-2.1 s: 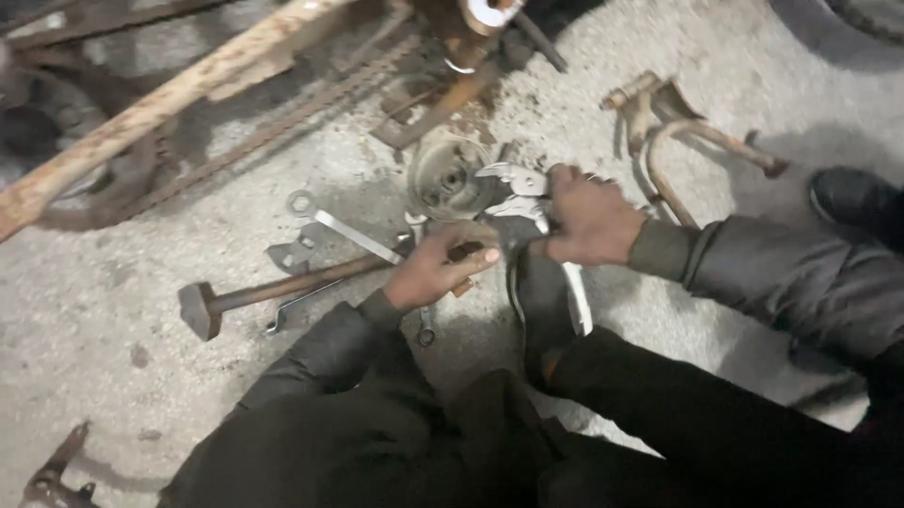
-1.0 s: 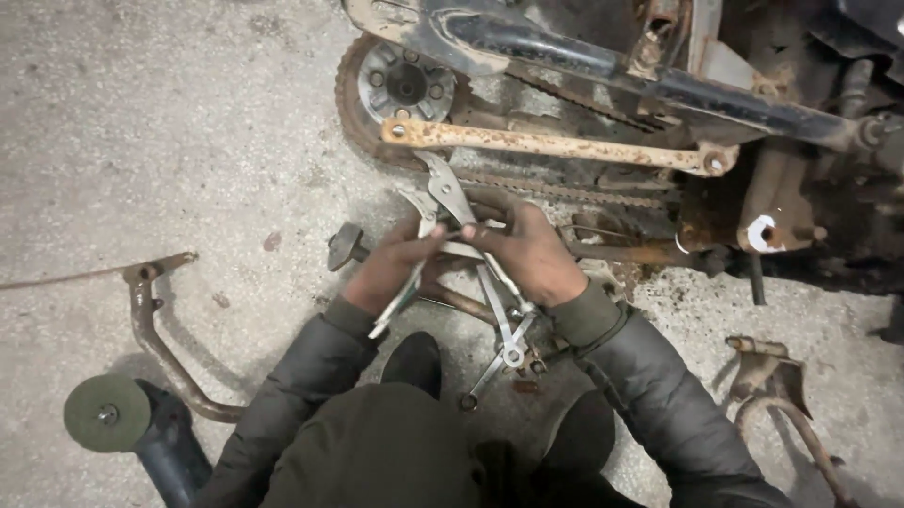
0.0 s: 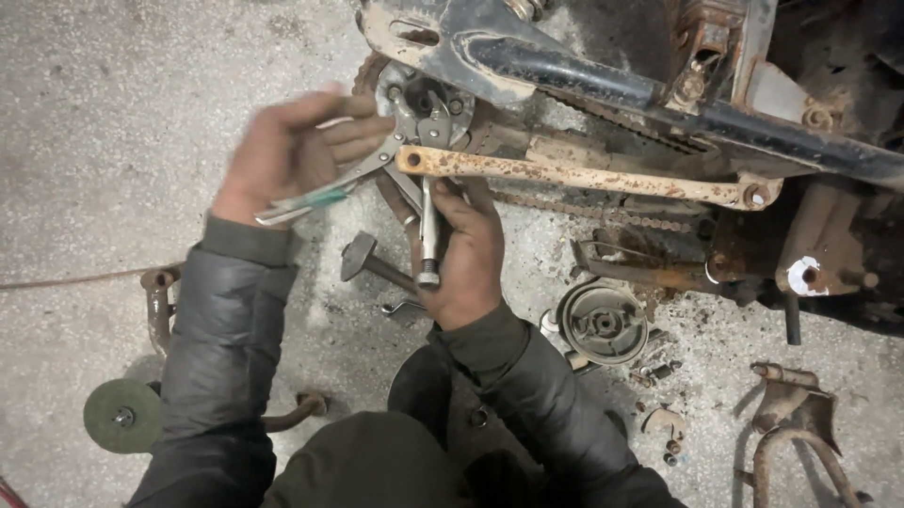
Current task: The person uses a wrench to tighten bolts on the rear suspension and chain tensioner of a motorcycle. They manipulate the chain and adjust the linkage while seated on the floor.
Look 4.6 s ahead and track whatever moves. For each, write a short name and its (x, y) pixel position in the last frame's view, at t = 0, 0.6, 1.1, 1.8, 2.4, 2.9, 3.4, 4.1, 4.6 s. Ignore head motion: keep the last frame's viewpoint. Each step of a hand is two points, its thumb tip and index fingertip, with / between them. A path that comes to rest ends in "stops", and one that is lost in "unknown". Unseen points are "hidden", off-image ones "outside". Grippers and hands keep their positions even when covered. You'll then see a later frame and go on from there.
silver locking pliers: (412, 183) (385, 143) (378, 137) (371, 133) (375, 77) (352, 69) (343, 70) (347, 46) (360, 57)
left hand: (342, 93)/(362, 105) (171, 42)/(227, 83) (159, 19)/(213, 58) (156, 23)/(197, 62) (227, 20)/(220, 50) (218, 11)/(218, 27) (151, 1)/(209, 37) outside/(213, 50) outside/(220, 24)
right hand: (435, 188)/(434, 180) (344, 178)/(403, 104) (515, 123)/(483, 182) (488, 120)/(483, 179) (493, 201)/(490, 206) (336, 80)/(298, 20) (289, 53)/(298, 68) (255, 42)/(303, 39) (269, 34)/(310, 33)

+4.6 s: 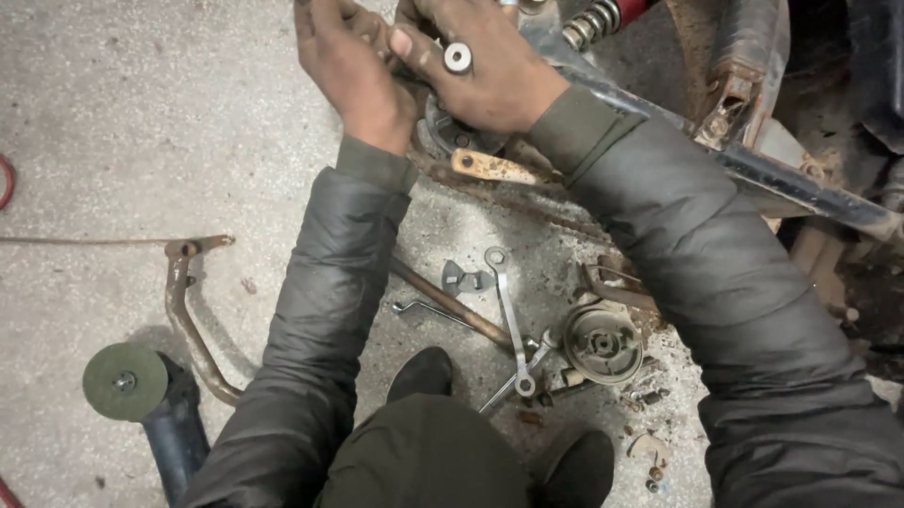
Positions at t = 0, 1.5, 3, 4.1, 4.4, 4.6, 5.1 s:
silver locking pliers: (452, 65) (412, 58) (394, 61) (409, 41) (404, 38) (394, 38) (390, 33)
left hand: outside/(338, 22) (498, 110)/(459, 68) (477, 72)/(388, 44) (469, 74)/(381, 41) (470, 81)/(398, 55) (454, 88)/(393, 67) (467, 90)/(425, 78)
right hand: (396, 34)/(419, 40) (368, 83)/(409, 37) (400, 75)/(423, 51) (371, 96)/outside (365, 94)/outside (359, 94)/outside (347, 59)/(390, 45)

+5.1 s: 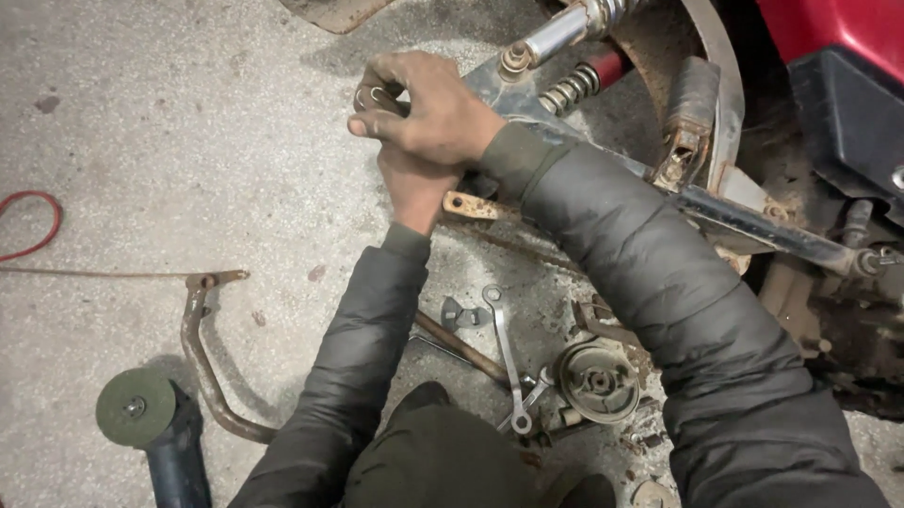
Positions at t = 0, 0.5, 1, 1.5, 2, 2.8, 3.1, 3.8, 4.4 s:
left hand: (457, 146)/(420, 136) (435, 141)/(420, 143) (434, 140)/(409, 120) (444, 136)/(412, 122) (449, 145)/(400, 130) (429, 142)/(414, 133) (444, 136)/(414, 116) (425, 149)/(431, 159) (439, 141)/(428, 149)
right hand: (346, 122)/(384, 110) (409, 161)/(440, 168) (417, 142)/(414, 120) (419, 157)/(407, 144) (420, 154)/(454, 143) (403, 127)/(427, 120) (409, 142)/(413, 130) (399, 162)/(387, 124) (307, 122)/(335, 116)

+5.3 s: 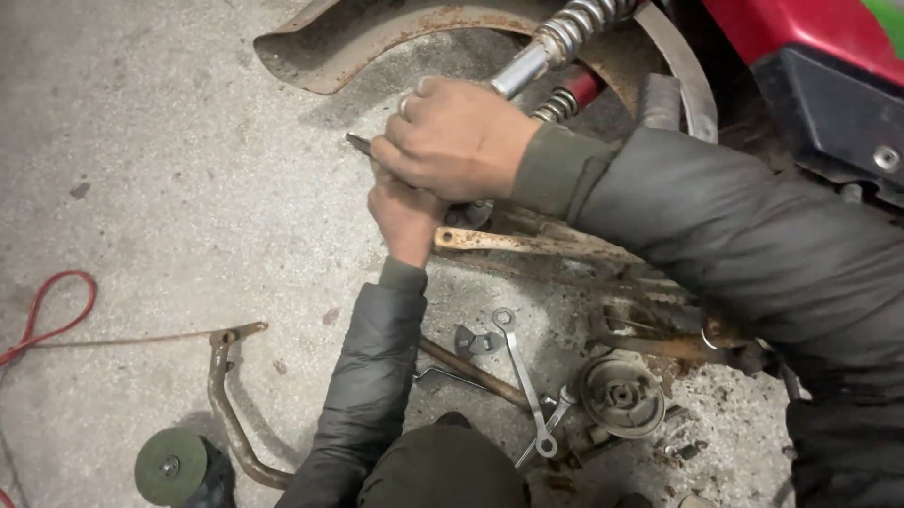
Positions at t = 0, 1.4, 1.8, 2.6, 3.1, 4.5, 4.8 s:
silver locking pliers: (367, 148) (356, 148) (355, 142) (357, 124) (362, 131) hidden (367, 174)
left hand: (431, 176)/(414, 163) (457, 177)/(434, 160) (453, 185)/(437, 146) (287, 54)/(401, 97) (274, 89)/(379, 88) (288, 63)/(317, 37) (310, 60)/(357, 66)
right hand: (406, 174)/(404, 160) (330, 204)/(332, 152) (319, 196)/(316, 137) (296, 134)/(326, 138) (304, 149)/(346, 140) (356, 207)/(348, 116) (367, 182)/(349, 149)

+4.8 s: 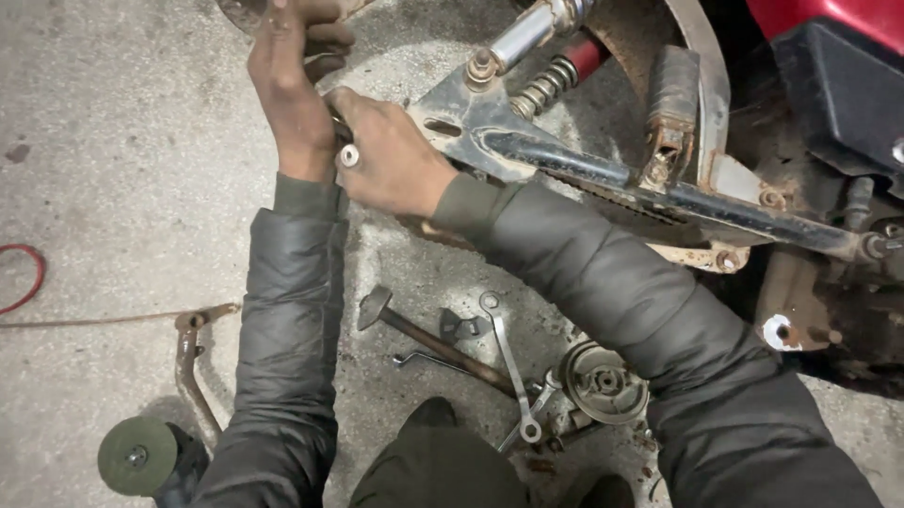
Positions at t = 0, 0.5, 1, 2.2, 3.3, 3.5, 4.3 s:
silver locking pliers: (346, 150) (359, 153) (359, 138) (361, 136) (342, 130) (344, 132) (347, 109)
left hand: (276, 7)/(335, 19) (395, 175)/(391, 155) (383, 169)/(380, 161) (381, 168)/(382, 161) (403, 180)/(395, 161) (433, 177)/(417, 143) (255, 51)/(393, 63)
right hand: (346, 158)/(325, 119) (366, 171)/(305, 154) (390, 153)/(344, 161) (360, 166)/(301, 101) (323, 189)/(336, 158) (315, 192)/(331, 156) (292, 112)/(285, 88)

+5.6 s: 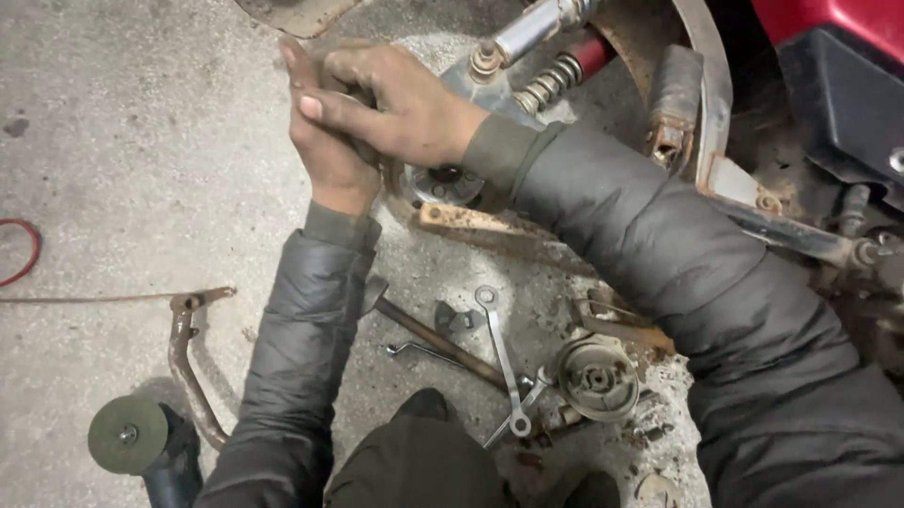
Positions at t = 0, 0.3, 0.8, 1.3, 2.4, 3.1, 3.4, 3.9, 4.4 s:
silver locking pliers: (360, 97) (369, 99) (389, 111) (399, 117) (411, 136) stops
flat double-ended ring wrench: (503, 361) (503, 361) (487, 350) (451, 270) (443, 257) (460, 259) (481, 261) (447, 269) (438, 269)
left hand: (284, 53)/(346, 39) (446, 283)/(452, 274) (486, 298)/(481, 300) (451, 224)/(449, 227) (380, 166)/(423, 151) (408, 158)/(439, 146) (411, 159)/(437, 147) (399, 158)/(411, 138) (420, 181)/(408, 152)
right hand: (300, 104)/(353, 113) (308, 115)/(353, 112) (323, 129)/(352, 131) (330, 128)/(354, 132) (440, 313)/(449, 317) (467, 249)/(444, 286) (481, 256)/(468, 278) (482, 248)/(453, 269) (481, 264)/(473, 274)

